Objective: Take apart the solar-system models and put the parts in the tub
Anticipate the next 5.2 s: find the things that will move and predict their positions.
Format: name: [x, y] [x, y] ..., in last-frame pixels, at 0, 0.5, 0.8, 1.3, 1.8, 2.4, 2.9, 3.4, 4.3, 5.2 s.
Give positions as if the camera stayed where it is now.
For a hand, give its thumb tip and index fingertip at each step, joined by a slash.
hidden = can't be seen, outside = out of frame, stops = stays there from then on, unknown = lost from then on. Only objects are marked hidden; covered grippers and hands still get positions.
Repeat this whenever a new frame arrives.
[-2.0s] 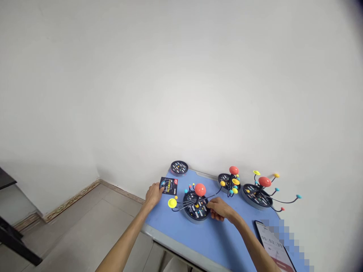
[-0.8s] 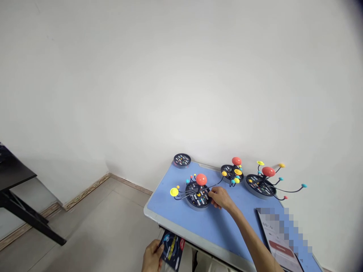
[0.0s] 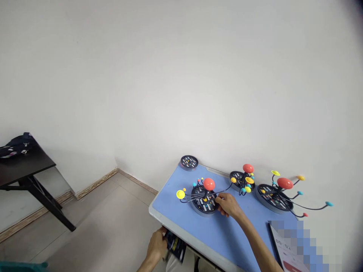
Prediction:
dark space-themed booklet: [175, 246] [165, 202] [167, 198] [166, 195] stops
red sun half-shell: [208, 184] [207, 185] [206, 184] [205, 186] [205, 187] [208, 187] [210, 186] [210, 185] [212, 184] [214, 178]
red sun half-shell: [211, 184] [210, 185] [210, 184] [209, 186] [208, 187] [212, 187] [214, 186] [213, 186] [216, 184] [218, 179]
orange planet ball: [233, 180] [233, 180] [233, 180] [237, 187] [239, 190] [247, 203] [249, 205] [249, 204] [251, 202] [256, 199]
yellow ringed planet: [180, 194] [180, 194] [180, 195] [176, 190] [175, 188] [179, 179] [181, 176] [181, 176] [184, 173] [184, 168]
left hand: [165, 241]/[171, 236] [154, 201]/[156, 198] [155, 199]/[157, 196] [194, 220]/[194, 210] [198, 215]/[190, 203] [202, 221]/[191, 195] [204, 220]/[193, 192] [202, 216]/[194, 192] [201, 215]/[193, 191] [201, 214]/[197, 195]
right hand: [217, 200]/[217, 203] [217, 200]/[216, 203] [217, 200]/[216, 203] [217, 205]/[217, 209] [215, 204]/[217, 216] [216, 207]/[220, 214] [202, 219]/[204, 192] [202, 215]/[204, 192] [203, 213]/[203, 190] [204, 207]/[205, 185]

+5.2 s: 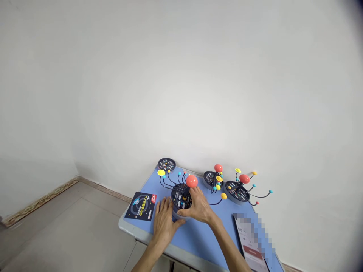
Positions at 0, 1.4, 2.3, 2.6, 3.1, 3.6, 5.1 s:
solar-system model with black base and arms: [183, 198] [193, 213] [197, 208] [196, 207] [189, 208] stops
clear round plastic tub: [179, 215] [164, 182] [160, 182] [158, 207] [153, 210] stops
red sun half-shell: [190, 181] [199, 199] [204, 195] [203, 195] [195, 194] stops
red sun half-shell: [193, 181] [202, 198] [207, 195] [206, 195] [198, 194] stops
orange planet ball: [224, 196] [237, 223] [238, 217] [238, 216] [231, 213] [222, 200] [222, 200]
yellow ringed planet: [161, 172] [169, 188] [177, 183] [177, 183] [171, 183] [164, 188] [164, 188]
left hand: [177, 218]/[173, 199] [160, 192]/[157, 188] [155, 192]/[154, 187] [148, 223]/[148, 219] [141, 227]/[145, 219] [145, 220]/[149, 210] [191, 201]/[195, 204]
right hand: [180, 211]/[182, 188] [192, 227]/[193, 204] [195, 219]/[197, 201] [194, 220]/[197, 198] [185, 222]/[190, 195] [199, 215]/[198, 198] [197, 196]/[193, 193]

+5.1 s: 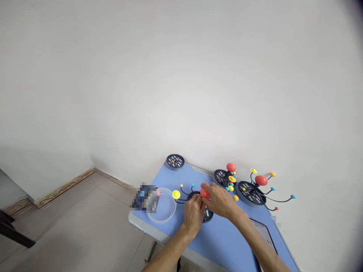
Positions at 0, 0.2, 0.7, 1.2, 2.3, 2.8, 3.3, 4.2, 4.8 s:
red sun half-shell: [204, 193] [204, 192] [205, 191] [204, 190] [209, 182] [209, 201] [182, 213] [156, 214] [155, 209]
red sun half-shell: [206, 194] [206, 192] [208, 191] [207, 190] [214, 183] [214, 201] [187, 212] [162, 212] [160, 208]
left hand: [200, 200]/[205, 203] [202, 199]/[205, 199] [204, 197]/[206, 201] [204, 196]/[207, 198] [204, 198]/[205, 197] [212, 211]/[202, 188] [187, 219]/[187, 202] [162, 221]/[164, 206] [161, 215]/[162, 201]
right hand: [207, 196]/[203, 192] [205, 193]/[205, 193] [208, 194]/[206, 196] [204, 192]/[206, 193] [206, 183]/[206, 181] [206, 199]/[205, 201] [185, 215]/[177, 208] [157, 211]/[155, 215] [156, 203]/[153, 212]

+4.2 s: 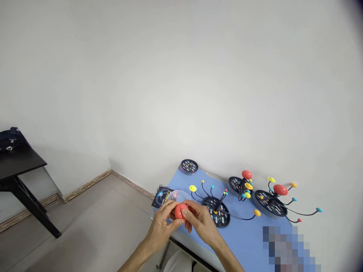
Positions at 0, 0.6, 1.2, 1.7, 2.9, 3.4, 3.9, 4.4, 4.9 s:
red sun half-shell: [178, 212] [176, 207] [174, 205] [171, 199] [174, 201] stops
red sun half-shell: [184, 210] [181, 206] [179, 204] [182, 202] [183, 209] stops
left hand: [184, 218]/[185, 205] [182, 213]/[182, 200] [178, 209]/[181, 197] [173, 202]/[175, 191] [174, 200]/[181, 197] [210, 216]/[214, 210] [218, 201]/[219, 199] [218, 201]/[219, 193] [243, 218]/[249, 213]
right hand: [181, 207]/[177, 212] [179, 200]/[176, 209] [176, 205]/[171, 199] [177, 204]/[179, 195] [208, 215]/[202, 213] [240, 214]/[235, 218] [237, 198]/[226, 193] [228, 197]/[221, 195] [255, 209]/[253, 208]

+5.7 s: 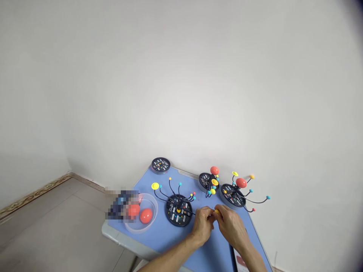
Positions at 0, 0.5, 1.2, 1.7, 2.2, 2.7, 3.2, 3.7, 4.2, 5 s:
orange planet ball: [216, 212] [220, 202] [131, 214] [122, 211] [89, 215] stops
yellow ringed planet: [155, 186] [155, 186] [155, 186] [155, 186] [155, 186] [155, 186] [156, 186] [158, 186] [162, 179] [151, 194]
left hand: [215, 216]/[215, 225] [215, 216]/[218, 218] [153, 248]/[162, 247] [142, 242]/[150, 240] [167, 227]/[173, 223] [149, 191]/[152, 189] [151, 191]/[158, 190] [152, 191]/[161, 191] [156, 191]/[161, 193] [136, 227]/[130, 202]
right hand: [217, 210]/[215, 217] [222, 204]/[216, 200] [152, 208]/[148, 208] [149, 204]/[147, 205] [194, 193]/[193, 198] [164, 187]/[161, 184] [157, 189]/[154, 188] [160, 189]/[156, 188] [165, 182]/[156, 177] [142, 204]/[140, 205]

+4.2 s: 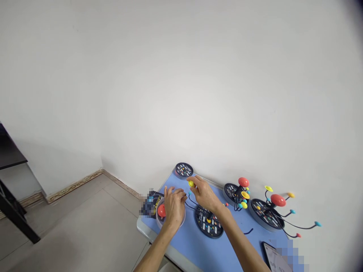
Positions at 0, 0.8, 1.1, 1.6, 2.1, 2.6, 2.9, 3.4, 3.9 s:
clear round plastic tub: [168, 215] [169, 213] [171, 208] stops
yellow ringed planet: [191, 184] [180, 197] [176, 202] stops
small blue planet ball: [189, 192] [189, 192] [189, 191] [189, 191] [191, 192] [191, 192] [191, 192] [191, 191] [184, 182]
left hand: [184, 195]/[189, 198] [165, 227]/[161, 201] [164, 222]/[161, 196] [173, 214]/[168, 198] [188, 200]/[187, 194] [188, 196]/[191, 193] [188, 196]/[193, 195] [187, 195]/[192, 197] [182, 201]/[183, 190]
right hand: [193, 188]/[185, 181] [172, 206]/[168, 206] [183, 190]/[178, 194] [192, 194]/[187, 194] [194, 193]/[189, 192] [194, 193]/[191, 196] [195, 192]/[191, 195] [194, 193]/[190, 195] [185, 181]/[184, 183]

